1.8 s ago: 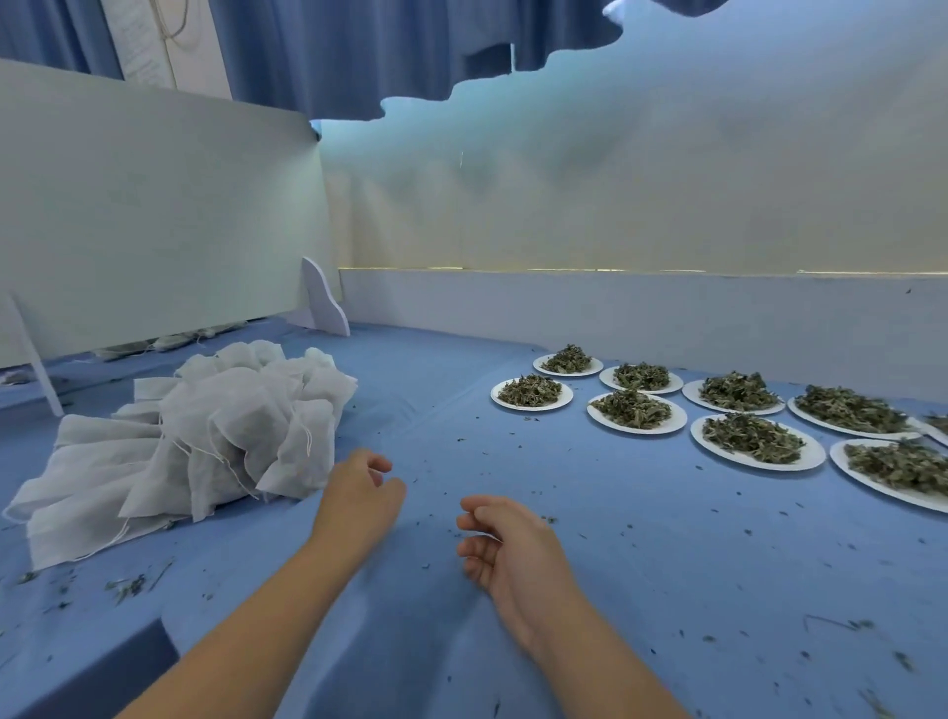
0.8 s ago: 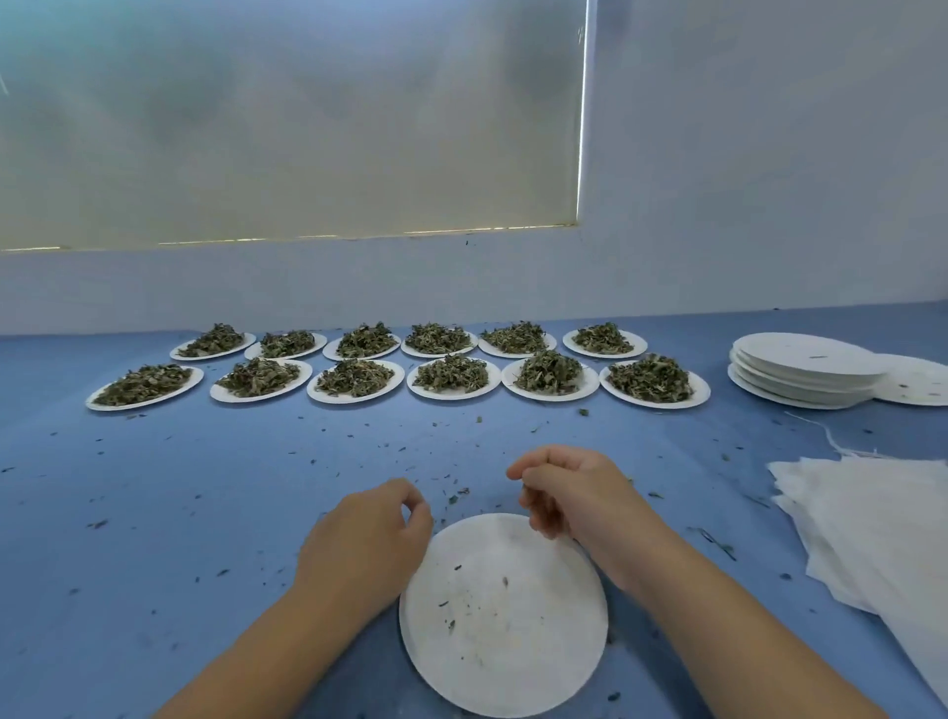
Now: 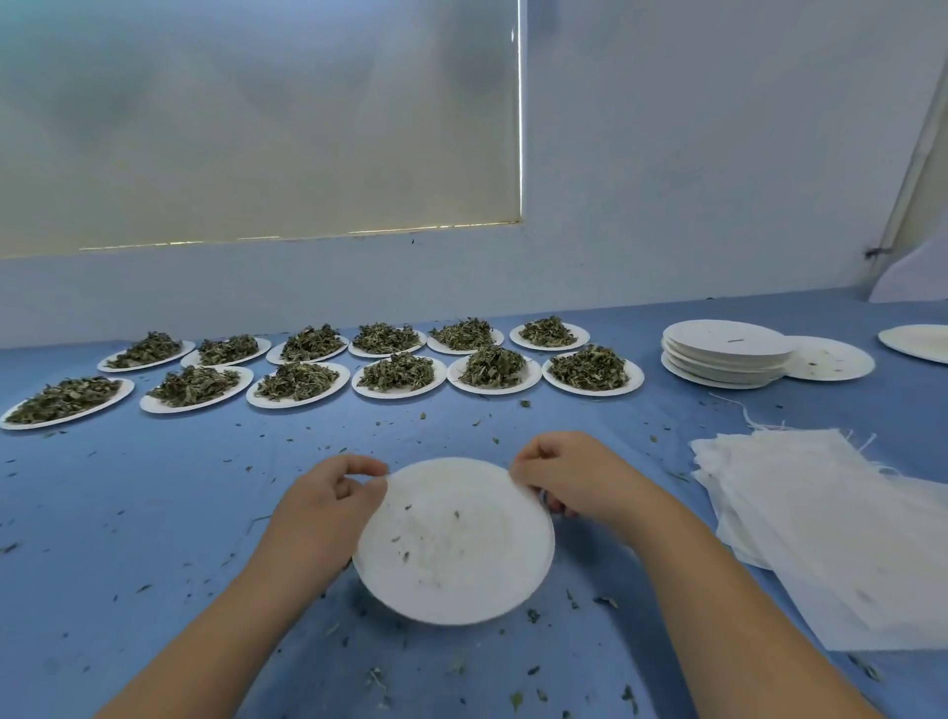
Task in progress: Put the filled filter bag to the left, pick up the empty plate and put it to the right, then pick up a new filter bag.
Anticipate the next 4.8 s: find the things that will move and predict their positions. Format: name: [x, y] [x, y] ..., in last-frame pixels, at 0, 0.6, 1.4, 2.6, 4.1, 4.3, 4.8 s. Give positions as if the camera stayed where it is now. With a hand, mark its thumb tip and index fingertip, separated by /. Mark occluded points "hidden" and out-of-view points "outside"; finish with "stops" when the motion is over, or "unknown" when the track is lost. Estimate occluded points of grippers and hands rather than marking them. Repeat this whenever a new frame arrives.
white paper plate: [453, 540] [552, 404] [717, 332] stops
white drawstring filter bag: [829, 519] [829, 519] [829, 519] [831, 546] [496, 451] stops
left hand: [378, 473]/[390, 470] [453, 416]/[460, 424] [499, 457]/[507, 465] [512, 493]/[517, 476] [441, 422]/[447, 432] [429, 427]/[434, 434] [432, 428]/[443, 432]
right hand: [515, 470]/[513, 478] [607, 419]/[613, 421] [747, 346]/[748, 340] [760, 487]/[769, 478] [637, 378]/[635, 385] [652, 391]/[646, 402] [641, 381]/[638, 390]

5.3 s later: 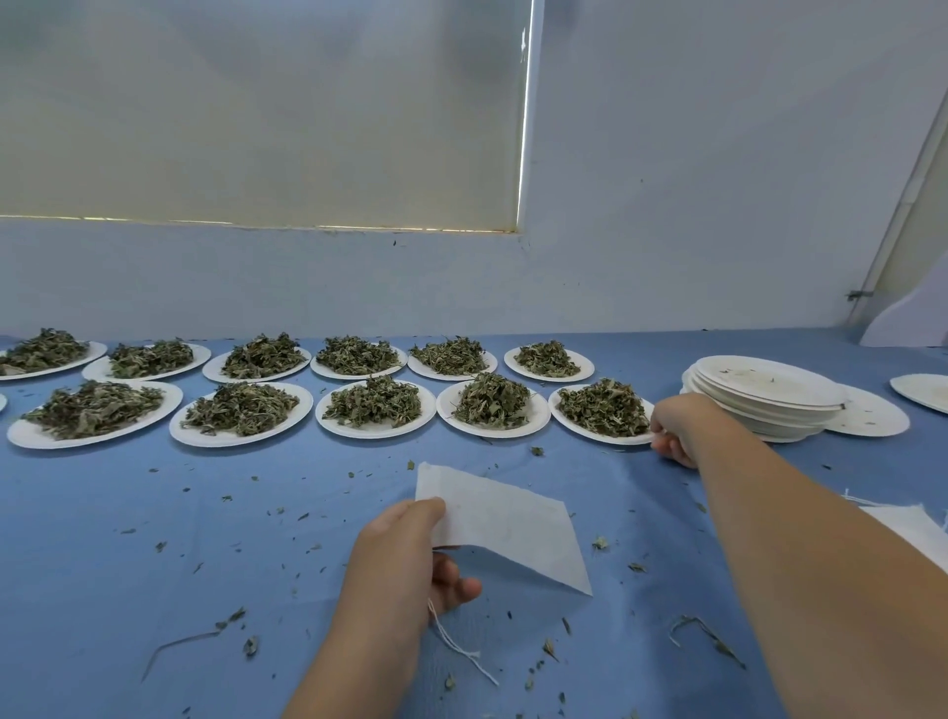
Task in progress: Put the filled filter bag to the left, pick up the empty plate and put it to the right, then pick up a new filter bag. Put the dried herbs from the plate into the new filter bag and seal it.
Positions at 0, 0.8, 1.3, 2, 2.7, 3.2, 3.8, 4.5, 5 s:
white drawstring filter bag: [501, 522] [473, 513] [364, 508] [259, 467] [374, 534] [335, 514] [315, 531] [317, 539] [265, 460]
white paper plate of dried herbs: [604, 414] [610, 404] [531, 527] [464, 717] outside stops
left hand: [436, 500]/[452, 509] [415, 497]/[426, 507] [305, 495]/[311, 514] [199, 435]/[224, 470] [328, 552]/[301, 600] [296, 534]/[274, 588] [300, 552]/[266, 613] [269, 543]/[260, 574] [226, 551]/[205, 582]
right hand: [662, 435]/[661, 441] [668, 430]/[658, 428] [606, 521]/[597, 530] [550, 635]/[549, 644] [544, 571]/[557, 610] [318, 462]/[338, 457] [291, 551]/[303, 487] [341, 565]/[313, 503] [333, 513]/[294, 469]

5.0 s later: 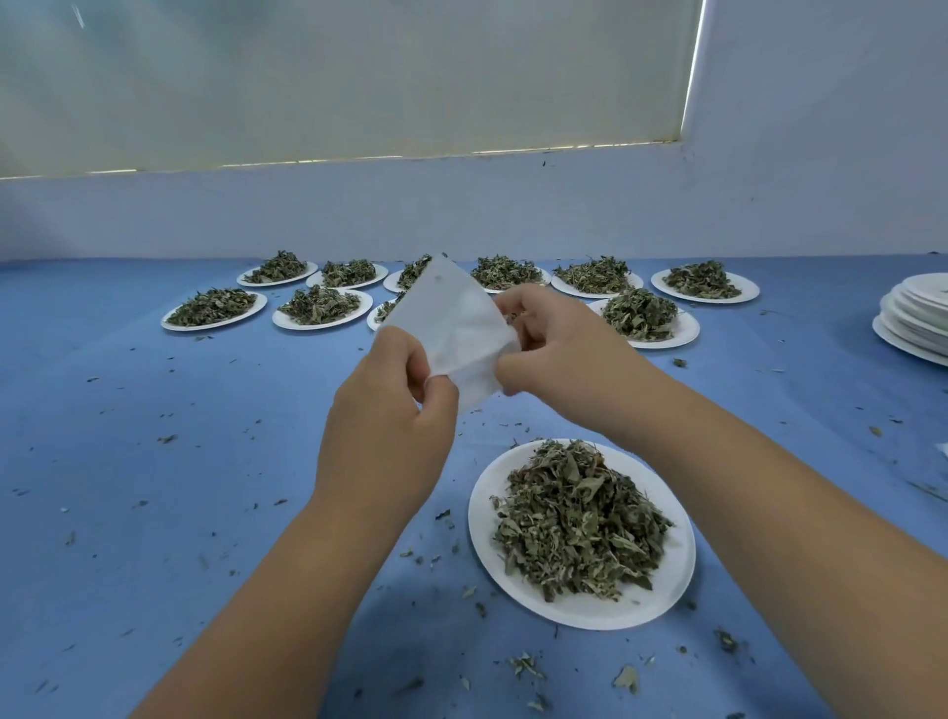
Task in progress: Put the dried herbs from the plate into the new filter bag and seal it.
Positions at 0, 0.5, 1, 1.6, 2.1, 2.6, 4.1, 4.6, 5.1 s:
white drawstring filter bag: [449, 329] [479, 383] [479, 376] [499, 396] [512, 413] [512, 414] [514, 416] [517, 430] [506, 405]
clump of dried green herbs: hidden hidden hidden hidden [571, 470] [577, 455] [535, 411] [534, 426] [517, 402]
left hand: [432, 378]/[423, 390] [428, 369]/[441, 362] [429, 366]/[458, 363] [452, 381]/[477, 375] [469, 394]/[493, 392] [471, 393]/[494, 391] [512, 391]/[541, 398] [510, 395]/[543, 399] [471, 369]/[499, 371]
right hand: [502, 365]/[476, 328] [502, 389]/[504, 360] [517, 394]/[524, 383] [560, 504]/[518, 443] [549, 493]/[518, 450] [558, 464]/[549, 457] [516, 425]/[508, 397] [528, 405]/[504, 403] [539, 365]/[535, 361]

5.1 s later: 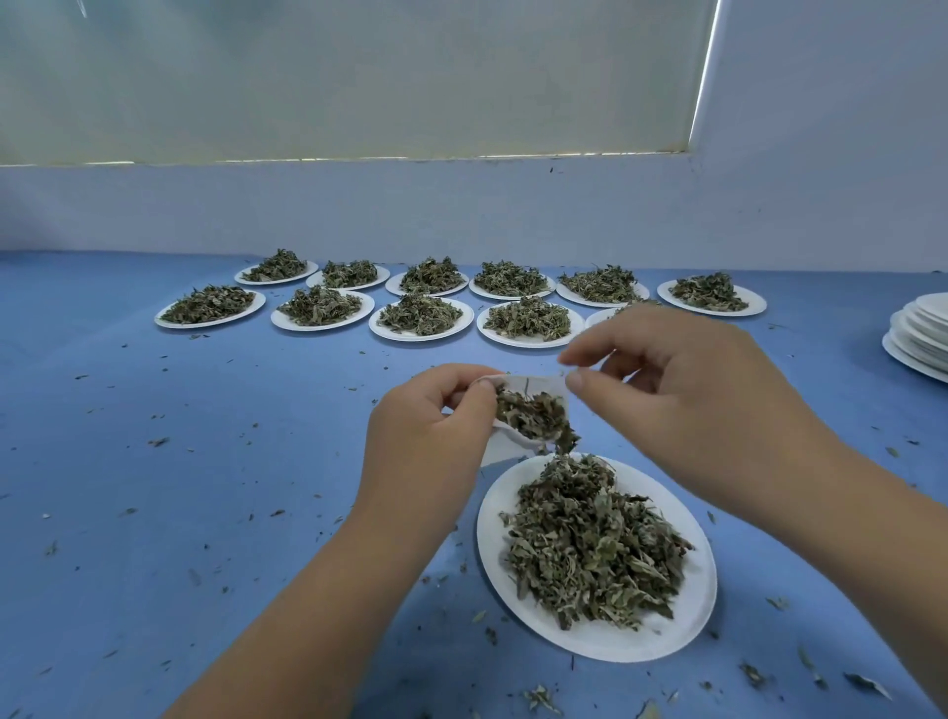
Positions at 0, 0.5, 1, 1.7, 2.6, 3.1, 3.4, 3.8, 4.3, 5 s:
white drawstring filter bag: [521, 418] [508, 410] [515, 406] [519, 410] [493, 395] [500, 408] [503, 414] [503, 417] [517, 431] [541, 452]
clump of dried green herbs: [533, 415] [524, 402] [526, 402] [511, 401] [487, 395] [491, 411] [493, 418] [491, 418] [511, 432] hidden
clump of dried green herbs: hidden hidden hidden hidden hidden [552, 582] [553, 579] [558, 537] [575, 426] [555, 441]
left hand: [485, 379]/[515, 382] [470, 375]/[499, 379] [483, 375]/[512, 384] [496, 379]/[529, 377] [451, 356]/[483, 358] [459, 372]/[490, 374] [463, 379]/[489, 380] [461, 380]/[492, 381] [484, 397]/[510, 398] [516, 411]/[551, 408]
right hand: [561, 378]/[558, 374] [504, 446]/[548, 380] [548, 411]/[552, 410] [523, 469]/[504, 458] [550, 473]/[527, 447] [559, 589]/[482, 555] [554, 561]/[517, 566] [547, 540]/[512, 524] [589, 428]/[568, 416] [544, 448]/[545, 435]

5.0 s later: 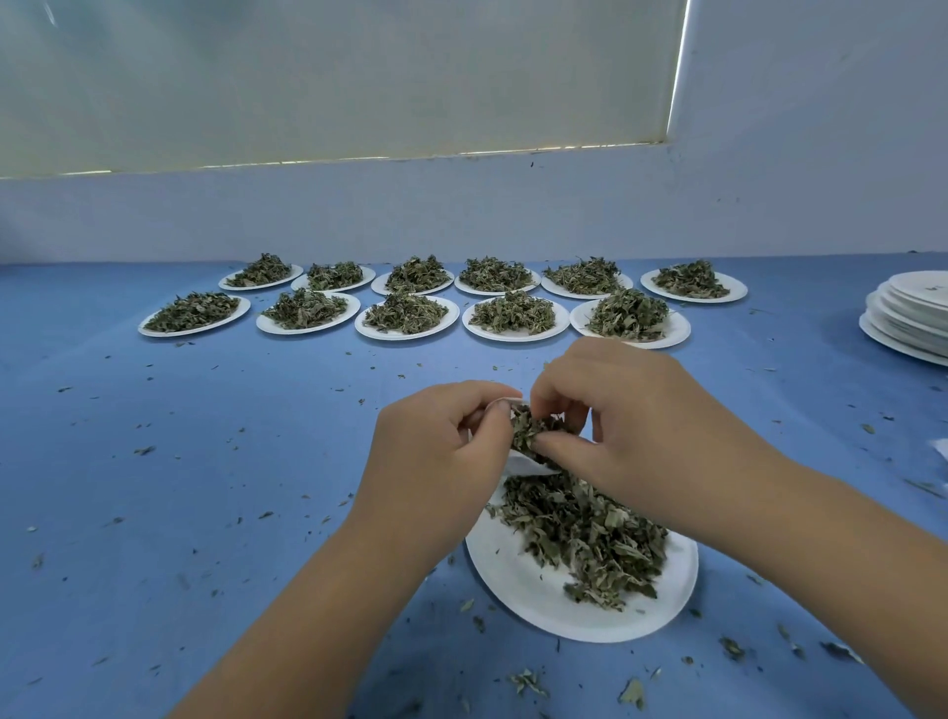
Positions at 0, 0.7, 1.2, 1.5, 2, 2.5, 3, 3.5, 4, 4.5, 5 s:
white drawstring filter bag: [521, 442] [522, 438] [486, 414] [509, 423] [490, 405] [502, 422] [508, 421] [528, 433] [525, 436] [522, 434] [506, 421]
clump of dried green herbs: [533, 430] [512, 409] [498, 394] [517, 416] [496, 390] [503, 412] [500, 416] [509, 427] [510, 430] [508, 431] [488, 417]
clump of dried green herbs: hidden hidden hidden hidden hidden hidden hidden hidden [622, 571] [617, 566] [618, 547]
left hand: [496, 403]/[530, 398] [504, 404]/[538, 401] [446, 367]/[475, 373] [479, 382]/[509, 383] [461, 362]/[492, 370] [482, 375]/[517, 373] [474, 367]/[503, 374] [485, 380]/[511, 378] [480, 384]/[505, 383] [477, 383]/[505, 381] [459, 370]/[485, 360]
right hand: [523, 437]/[523, 424] [522, 417]/[521, 457] [495, 436]/[507, 371] [527, 413]/[520, 415] [515, 417]/[500, 425] [514, 441]/[517, 462] [541, 418]/[581, 445] [586, 588]/[561, 496] [568, 578]/[556, 526] [578, 550]/[577, 550] [607, 554]/[598, 564]

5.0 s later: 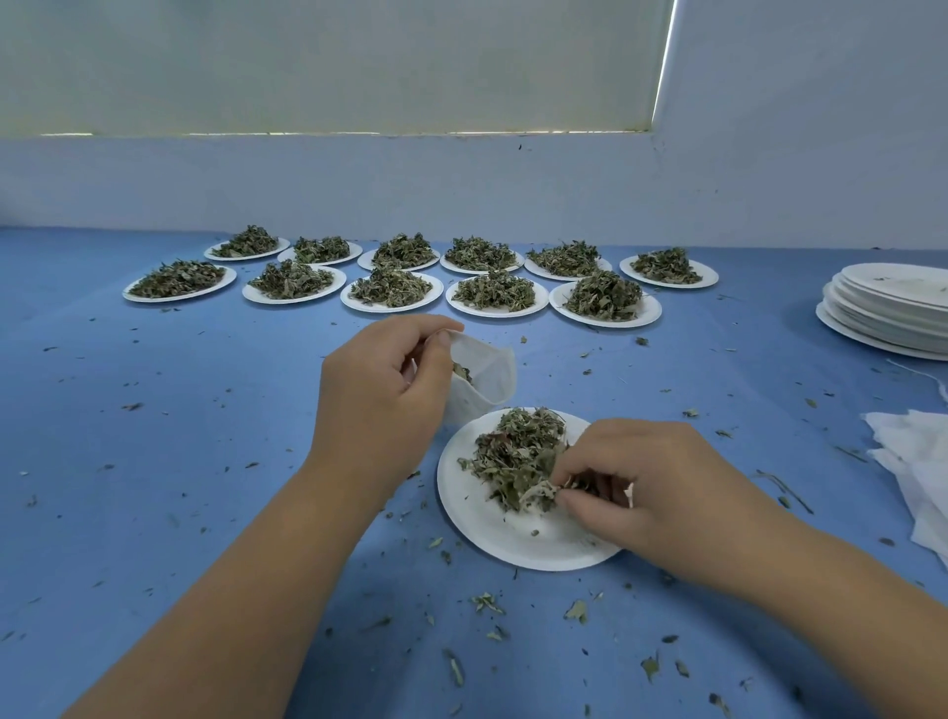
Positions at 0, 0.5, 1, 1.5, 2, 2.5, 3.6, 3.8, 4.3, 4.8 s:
white drawstring filter bag: [477, 378] [489, 385] [490, 390] [484, 390] [469, 376] [455, 375] [477, 381] [479, 381] [450, 359] [459, 369]
clump of dried green herbs: [570, 488] [566, 397] [509, 385] [488, 376] [489, 354] [473, 350] [480, 376] hidden hidden hidden
left hand: [436, 329]/[459, 322] [451, 340]/[471, 335] [461, 346]/[479, 340] [464, 354]/[492, 351] [438, 331]/[461, 331] [420, 329]/[446, 327] [453, 338]/[480, 332] [455, 339]/[483, 334] [409, 309]/[439, 311] [419, 321]/[449, 319]
right hand: [562, 496]/[553, 504] [563, 397]/[565, 396] [504, 367]/[505, 386] [490, 379]/[477, 366] [505, 329]/[503, 310] [477, 367]/[474, 339] [504, 372]/[454, 383] [545, 396]/[487, 419] [539, 371]/[499, 340] [566, 505]/[526, 436]

